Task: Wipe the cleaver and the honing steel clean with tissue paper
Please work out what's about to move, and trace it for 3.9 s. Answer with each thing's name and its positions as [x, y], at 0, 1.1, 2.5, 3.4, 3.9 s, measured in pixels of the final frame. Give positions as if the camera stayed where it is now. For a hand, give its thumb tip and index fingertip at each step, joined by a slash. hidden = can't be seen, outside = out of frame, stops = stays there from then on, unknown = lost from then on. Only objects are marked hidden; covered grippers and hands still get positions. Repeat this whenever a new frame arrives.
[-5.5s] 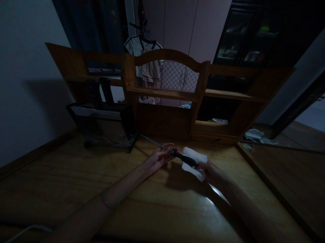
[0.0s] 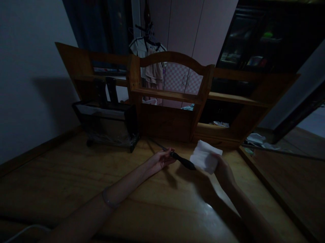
left hand: [170, 150]/[173, 150] [175, 154]/[177, 149] [175, 157]/[175, 152] stops

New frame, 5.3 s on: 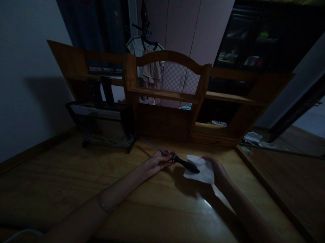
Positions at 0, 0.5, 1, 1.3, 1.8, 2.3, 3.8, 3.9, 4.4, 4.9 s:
honing steel with black handle: [173, 157] [174, 158] [174, 158] [174, 158] [172, 155] [173, 155] [175, 161] [175, 163] stops
white tissue paper: hidden [191, 170] [202, 169] [192, 167] [198, 165] [192, 162] [194, 161] [196, 159] [183, 167] [185, 168]
left hand: [171, 157]/[169, 153] [172, 159]/[171, 155] [171, 157]/[169, 153] [172, 157]/[170, 153] [170, 154]/[168, 151] [171, 154]/[170, 152] [173, 155]/[174, 157] [175, 156]/[176, 159] [173, 155]/[176, 157] [173, 155]/[174, 155]

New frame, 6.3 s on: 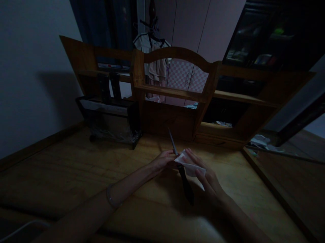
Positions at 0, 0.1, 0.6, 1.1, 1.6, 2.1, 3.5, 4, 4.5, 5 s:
white tissue paper: [189, 166] [184, 166] [196, 165] [184, 166] [194, 165] [184, 167] [181, 170] [195, 168] [181, 165] [184, 170]
left hand: [181, 157]/[182, 155] [181, 157]/[181, 155] [178, 156]/[181, 152] [178, 159]/[178, 147] [180, 158]/[179, 152] [180, 157]/[182, 151] [179, 160]/[180, 151] [180, 159]/[180, 151] [178, 157]/[179, 148] [176, 157]/[178, 148]
right hand: [197, 171]/[187, 158] [192, 174]/[183, 159] [204, 161]/[193, 153] [190, 175]/[180, 164] [201, 164]/[193, 154] [191, 176]/[181, 163] [187, 181]/[177, 172] [205, 164]/[194, 156] [187, 178]/[179, 165] [190, 176]/[179, 174]

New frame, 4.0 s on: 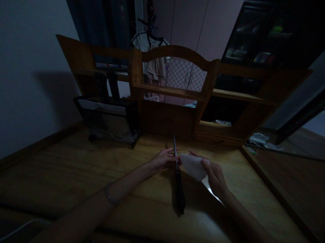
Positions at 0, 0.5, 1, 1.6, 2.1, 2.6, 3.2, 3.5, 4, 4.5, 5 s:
white tissue paper: [193, 167] [179, 164] [183, 169] [194, 166] [186, 171] [190, 164] [179, 169] [179, 171] [187, 163] [180, 172] [176, 169]
left hand: [179, 158]/[180, 150] [177, 156]/[178, 147] [175, 156]/[177, 147] [175, 152]/[177, 145] [177, 153]/[177, 150] [176, 150]/[175, 148] [179, 156]/[176, 150] stops
right hand: [204, 162]/[193, 154] [186, 176]/[178, 163] [189, 174]/[178, 173] [201, 159]/[200, 172] [187, 175]/[181, 169] [192, 170]/[185, 159] [190, 180]/[174, 168] [190, 180]/[175, 168] [198, 175]/[188, 157] [193, 183]/[176, 170] [188, 182]/[173, 165]

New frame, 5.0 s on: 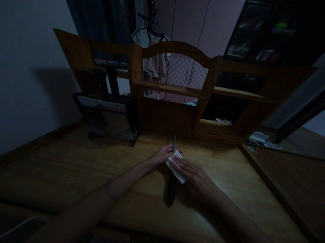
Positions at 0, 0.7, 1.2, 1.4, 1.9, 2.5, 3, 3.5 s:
white tissue paper: [176, 166] [189, 161] [176, 165] [177, 167] [184, 165] [183, 168] [185, 159] [181, 165]
left hand: [178, 154]/[179, 148] [177, 151]/[178, 149] [176, 147]/[174, 147] [176, 148]/[174, 148] [175, 149]/[176, 148] [176, 149]/[176, 149] [179, 151]/[177, 149] [179, 151]/[176, 151]
right hand: [188, 179]/[173, 162] [200, 174]/[187, 156] [189, 177]/[173, 163] [191, 181]/[173, 164] [196, 176]/[182, 160] [196, 181]/[178, 167] [196, 173]/[184, 155] [192, 176]/[179, 162]

